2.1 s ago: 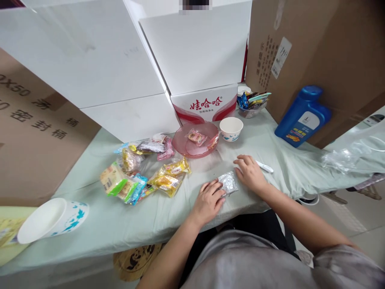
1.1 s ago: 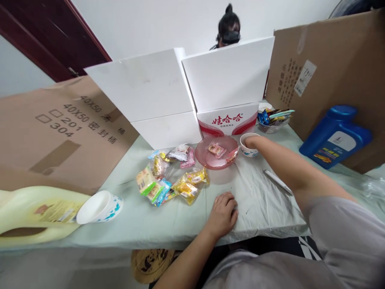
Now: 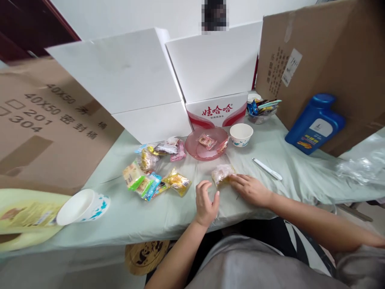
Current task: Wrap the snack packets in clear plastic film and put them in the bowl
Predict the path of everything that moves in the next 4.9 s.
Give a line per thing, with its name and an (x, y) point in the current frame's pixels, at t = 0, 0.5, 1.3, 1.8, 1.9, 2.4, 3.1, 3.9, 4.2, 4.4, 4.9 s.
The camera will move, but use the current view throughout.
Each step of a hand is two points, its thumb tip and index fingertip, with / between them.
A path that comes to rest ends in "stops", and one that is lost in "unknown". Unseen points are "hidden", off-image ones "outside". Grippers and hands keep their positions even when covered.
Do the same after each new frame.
yellow snack packet: (223, 175) (226, 174) (228, 180) (225, 184) (226, 184) (240, 184) (237, 190) (228, 181) stops
clear plastic film: (222, 173) (226, 173) (229, 182) (228, 183) (230, 183) (238, 183) (230, 189) (227, 179) (225, 175) (226, 177) (236, 198)
left hand: (217, 192)/(215, 183) (225, 195)/(227, 188) (221, 194)/(226, 190) (218, 189)/(217, 188) (212, 187)/(213, 188) (220, 192)/(218, 186) (215, 189)/(216, 190) (218, 184)/(220, 177) (211, 181)/(212, 177) (213, 187)/(217, 187) (216, 207)/(216, 205)
right hand: (237, 189)/(228, 185) (265, 171)/(261, 164) (252, 183)/(248, 171) (244, 180)/(240, 179) (254, 173)/(250, 174) (248, 188)/(246, 177) (242, 176)/(237, 175) (236, 178)/(231, 172) (236, 182)/(240, 166) (237, 185)/(238, 166) (254, 189)/(258, 194)

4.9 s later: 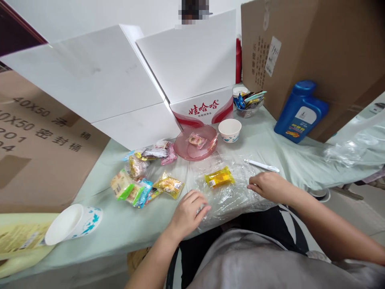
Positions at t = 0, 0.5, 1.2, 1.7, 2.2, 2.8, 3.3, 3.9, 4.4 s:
yellow snack packet: (219, 178) (207, 165) (188, 150) stops
clear plastic film: (229, 195) (220, 192) (220, 192) (225, 183) (229, 192) (227, 192) (228, 186) (224, 188) (227, 185)
left hand: (209, 206)/(209, 205) (204, 173)/(202, 159) (207, 182)/(204, 169) (208, 227)/(213, 213) (194, 213)/(197, 210) (198, 185)/(193, 179) (208, 190)/(211, 186) (216, 211)/(213, 189) (195, 201)/(197, 201)
right hand: (245, 184)/(251, 188) (232, 178)/(229, 169) (230, 183)/(228, 167) (253, 188)/(246, 179) (271, 202)/(263, 201) (259, 180)/(259, 170) (256, 180)/(254, 175) (249, 209)/(240, 191) (265, 186)/(258, 184)

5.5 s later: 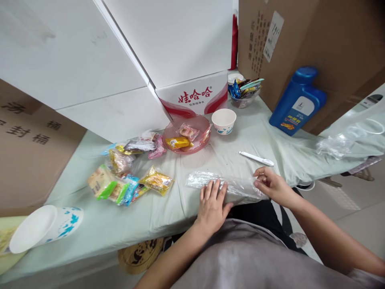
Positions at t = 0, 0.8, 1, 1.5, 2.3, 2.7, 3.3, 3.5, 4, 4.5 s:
clear plastic film: (227, 185) (218, 181) (218, 181) (216, 180) (219, 184) (222, 189) (214, 179) (218, 178) (213, 182) (223, 120)
left hand: (230, 202)/(228, 185) (234, 217)/(233, 191) (234, 215)/(232, 191) (209, 192)/(216, 186) (215, 184)/(219, 176) (218, 189)/(223, 185) (210, 183)/(216, 176) (212, 182)/(215, 181) (205, 180)/(209, 175) (206, 180)/(209, 176)
right hand: (254, 182)/(254, 178) (210, 169)/(209, 169) (212, 168)/(209, 160) (212, 169)/(208, 162) (228, 201)/(223, 194) (230, 203)/(222, 204) (218, 174)/(217, 172) (224, 168)/(222, 164) (220, 186)/(213, 182) (229, 120)/(223, 115)

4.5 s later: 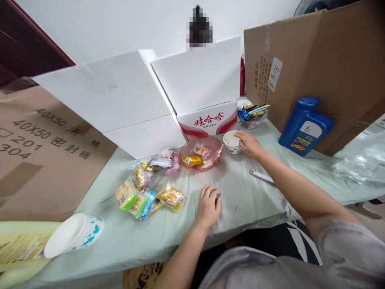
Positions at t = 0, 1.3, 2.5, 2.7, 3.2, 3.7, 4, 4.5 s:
yellow snack packet with white label: (172, 197) (216, 190) (225, 204) (222, 196) (228, 197) (226, 196) (203, 163) (203, 163)
clear plastic film: (173, 197) (217, 188) (225, 202) (218, 195) (220, 198) (221, 197) (223, 191) (225, 206)
white pen-shaped cutter: (262, 177) (268, 180) (272, 186) stops
left hand: (217, 198)/(220, 194) (212, 194)/(208, 186) (215, 202)/(217, 196) (200, 199)/(199, 198) (198, 209)/(197, 199) (209, 202)/(209, 191) (202, 206)/(207, 206) (210, 215)/(221, 215)
right hand: (240, 140)/(233, 136) (254, 179)/(253, 174) (234, 209)/(231, 193) (245, 191)/(241, 191) (244, 196)/(240, 188) (238, 193)/(234, 188) (244, 189)/(240, 185) (242, 187)/(235, 181)

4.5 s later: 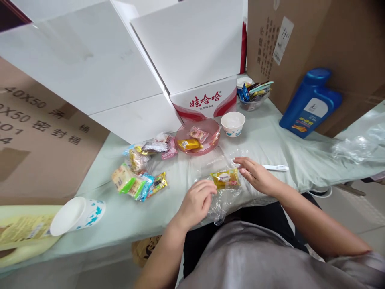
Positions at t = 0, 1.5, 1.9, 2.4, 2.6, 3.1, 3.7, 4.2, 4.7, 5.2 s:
clear plastic film: (223, 187) (222, 184) (225, 189) (218, 191) (217, 190) (221, 191) (220, 182) (222, 179) (216, 181) (221, 180)
left hand: (208, 196)/(219, 196) (202, 220)/(208, 213) (198, 199)/(199, 196) (205, 183)/(200, 181) (190, 176)/(185, 174) (199, 194)/(196, 194) (194, 181)/(188, 170) (205, 185)/(206, 180) (192, 187)/(188, 177) (201, 201)/(202, 195)
right hand: (241, 169)/(234, 163) (256, 198)/(248, 190) (254, 179)/(253, 182) (247, 175)/(244, 176) (247, 175)/(244, 175) (247, 175)/(245, 176) (249, 171)/(248, 168) (246, 170)/(245, 162) (236, 182)/(232, 169) (245, 203)/(236, 190)

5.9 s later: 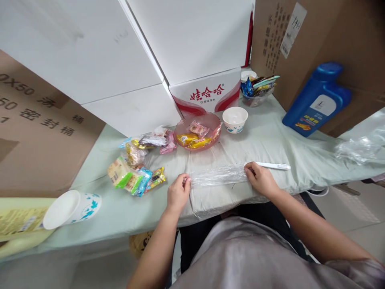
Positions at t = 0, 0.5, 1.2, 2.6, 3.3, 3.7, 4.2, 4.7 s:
clear plastic film: (218, 175) (215, 173) (218, 169) (230, 182) (225, 172) stops
left hand: (189, 180)/(189, 178) (186, 175)/(182, 171) (209, 185)/(209, 177) (227, 207)/(234, 196) (218, 171)/(218, 162) (218, 169)/(218, 162) (230, 191)/(231, 185) (218, 180)/(223, 180)
right hand: (247, 169)/(244, 170) (241, 165)/(242, 163) (242, 176)/(240, 164) (220, 165)/(222, 163) (226, 154)/(225, 156) (222, 163)/(220, 164) (222, 162)/(219, 162) (221, 166)/(219, 164)

